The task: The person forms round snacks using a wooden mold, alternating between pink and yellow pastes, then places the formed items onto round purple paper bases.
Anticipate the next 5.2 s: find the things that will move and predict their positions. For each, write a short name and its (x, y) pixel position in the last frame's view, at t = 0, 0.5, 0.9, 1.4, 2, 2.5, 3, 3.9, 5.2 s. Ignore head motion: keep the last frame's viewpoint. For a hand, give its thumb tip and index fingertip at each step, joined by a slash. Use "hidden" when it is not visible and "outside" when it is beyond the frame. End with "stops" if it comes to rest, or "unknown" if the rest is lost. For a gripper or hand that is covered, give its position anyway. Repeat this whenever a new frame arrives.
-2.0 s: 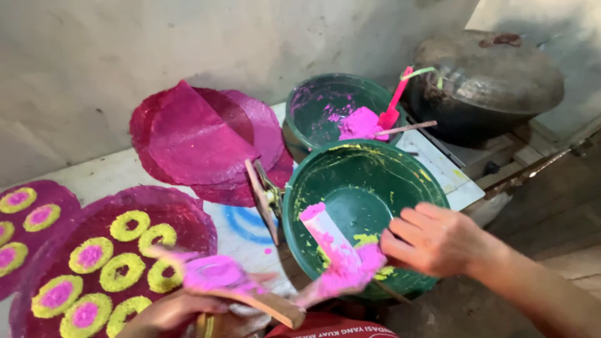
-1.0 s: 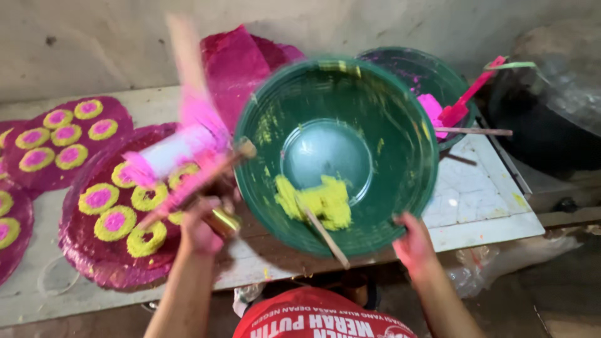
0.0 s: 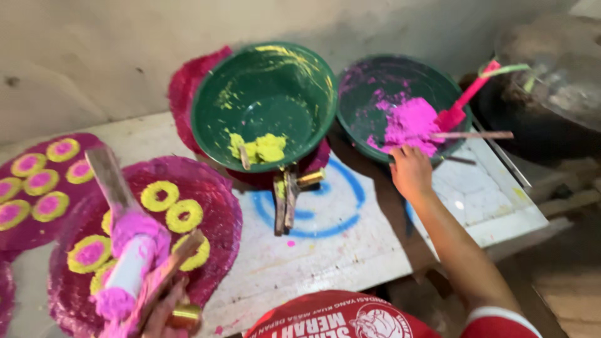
wooden dough press with pink paste: (136, 258) (194, 246) (214, 248) (266, 242) (318, 231) (318, 214) (311, 216) stops
green basin with pink paste: (404, 109) (406, 162) (401, 200) (388, 206) stops
red plastic spatula: (465, 99) (465, 99) (465, 99) (465, 99) (480, 225) (457, 175) (419, 182) (418, 173) (404, 182)
left hand: (169, 287)/(172, 273) (214, 288)/(212, 272) (233, 285)/(235, 275) (282, 285)/(282, 266) (321, 275)/(325, 255) (315, 250)/(315, 241) (319, 248)/(316, 238) (315, 249)/(318, 243) (319, 245)/(323, 242)
right hand: (389, 168)/(391, 154) (407, 238)/(403, 224) (379, 288)/(380, 272) outside/(451, 337) (459, 228)/(463, 226) (441, 173)/(446, 180) (417, 175)/(420, 178) (405, 169)/(408, 172) (399, 170)/(400, 170)

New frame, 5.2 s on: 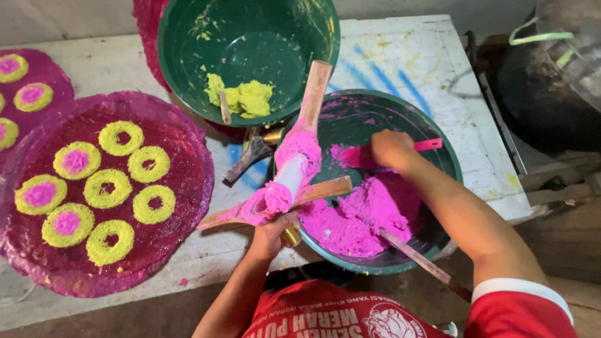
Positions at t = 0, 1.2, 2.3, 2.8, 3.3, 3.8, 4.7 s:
wooden dough press with pink paste: (286, 178) (282, 180) (306, 182) (262, 185) (248, 180) (249, 194) (258, 181)
red plastic spatula: (385, 152) (381, 160) (381, 187) (377, 159) (377, 145) (381, 165) (414, 177)
left hand: (289, 214)/(294, 210) (287, 215)/(292, 202) (294, 221)/(297, 212) (258, 224)/(261, 210) (253, 217)/(258, 209) (253, 225)/(255, 214) (260, 217)/(263, 206)
right hand: (384, 142)/(385, 142) (353, 172)/(357, 174) (340, 202)/(347, 193) (369, 159)/(373, 163) (369, 153)/(372, 155) (374, 165)/(372, 159) (408, 168)/(416, 157)

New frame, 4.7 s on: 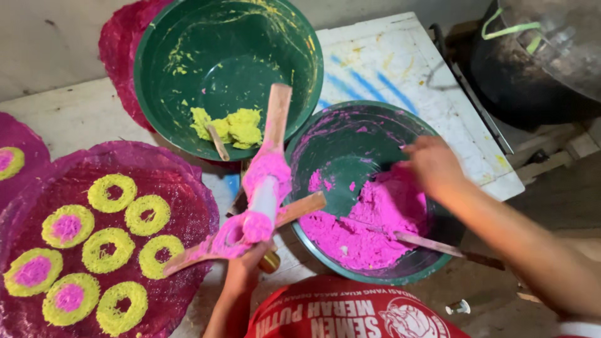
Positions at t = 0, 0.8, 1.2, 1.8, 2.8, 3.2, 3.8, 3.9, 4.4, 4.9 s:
wooden dough press with pink paste: (258, 207) (259, 213) (259, 213) (258, 214) (254, 214) (251, 219) (253, 218) (255, 217) (254, 216) (249, 221)
left hand: (268, 243)/(268, 231) (263, 268)/(268, 245) (259, 266)/(264, 239) (261, 266)/(265, 239) (254, 266)/(262, 248) (254, 269)/(256, 244) (257, 268)/(262, 245) (258, 269)/(262, 245) (258, 266)/(264, 247) (254, 275)/(256, 248)
right hand: (402, 167)/(407, 155) (313, 201)/(308, 190) (330, 169)/(324, 163) (324, 201)/(314, 195) (323, 172)/(320, 165) (334, 183)/(327, 181) (323, 202)/(309, 194) (325, 207)/(311, 201) (342, 192)/(330, 182) (339, 165)/(335, 158)

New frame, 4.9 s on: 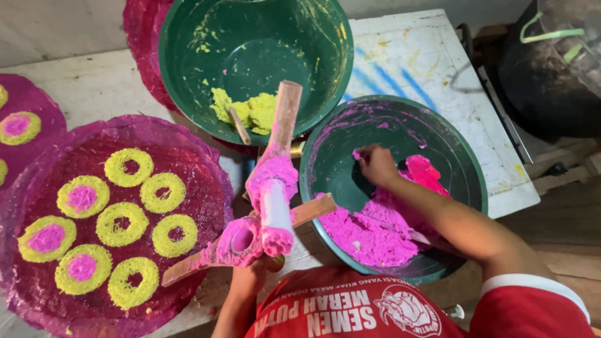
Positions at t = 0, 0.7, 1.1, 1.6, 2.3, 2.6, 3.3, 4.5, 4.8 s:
wooden dough press with pink paste: (267, 207) (275, 203) (247, 201) (270, 182) (312, 151) (324, 161) (273, 134) (323, 174) (351, 157)
flat wooden stick with pink paste: (427, 240) (427, 240) (427, 240) (465, 230) (442, 202) (407, 209) (415, 235) (433, 271) (462, 239)
left hand: (268, 261)/(272, 234) (275, 256)/(280, 231) (258, 239)/(257, 224) (278, 230)/(281, 219) (315, 188)/(319, 179) (328, 192)/(322, 171) (283, 169)/(275, 156) (329, 206)/(319, 187) (357, 196)/(344, 173)
right hand: (359, 161)/(355, 154) (341, 203)/(340, 199) (557, 188)/(551, 188) (463, 237)/(453, 234) (451, 215)/(434, 206) (404, 223)/(393, 216) (418, 231)/(399, 227) (428, 253)/(407, 246) (443, 237)/(450, 214)

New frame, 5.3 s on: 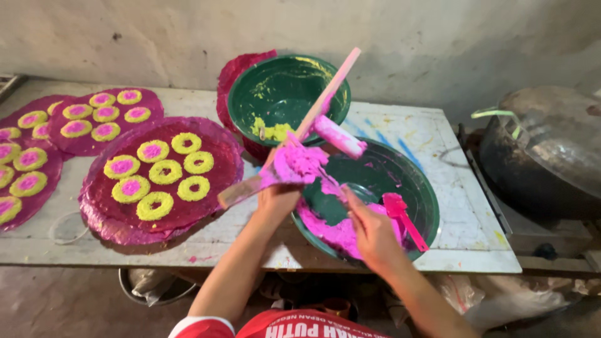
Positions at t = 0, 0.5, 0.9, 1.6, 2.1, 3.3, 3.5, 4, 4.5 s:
wooden dough press with pink paste: (302, 152) (304, 155) (282, 153) (199, 156) (149, 152) (150, 124) (170, 122) (232, 120) (284, 192)
flat wooden stick with pink paste: (336, 188) (348, 197) (322, 205) (289, 174) (242, 161) (195, 175) (239, 163) (258, 179) (422, 273)
left hand: (304, 171)/(288, 145) (305, 171)/(283, 134) (282, 166)/(270, 133) (200, 175)/(196, 141) (152, 155)/(154, 138) (159, 130)/(150, 115) (181, 146)/(162, 114) (229, 155)/(230, 145) (255, 224)/(271, 212)
right hand: (352, 219)/(347, 191) (360, 219)/(353, 198) (341, 223)/(333, 205) (252, 176)/(243, 164) (190, 161)/(186, 150) (191, 185)/(186, 161) (232, 176)/(231, 157) (260, 190)/(260, 174) (323, 192)/(353, 162)

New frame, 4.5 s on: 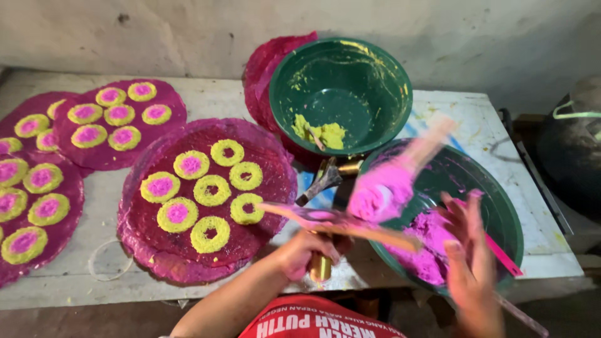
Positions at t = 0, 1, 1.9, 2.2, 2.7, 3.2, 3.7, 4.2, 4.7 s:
wooden dough press with pink paste: (362, 214) (230, 222) (229, 193) (224, 190) (230, 167) (228, 166) (270, 173) (265, 163) (263, 148)
left hand: (334, 254)/(347, 237) (231, 251)/(234, 237) (141, 176)/(156, 170) (134, 170)/(151, 162) (136, 134)/(153, 132) (138, 129)/(158, 134) (200, 140)/(212, 137) (197, 124)/(213, 127) (198, 113)/(213, 117)
right hand: (449, 240)/(474, 196) (267, 221)/(253, 213) (282, 190)/(289, 224) (280, 189)/(289, 220) (289, 165)/(293, 189) (282, 169)/(291, 192) (323, 173)/(331, 207) (318, 168)/(320, 192) (307, 156)/(319, 181)

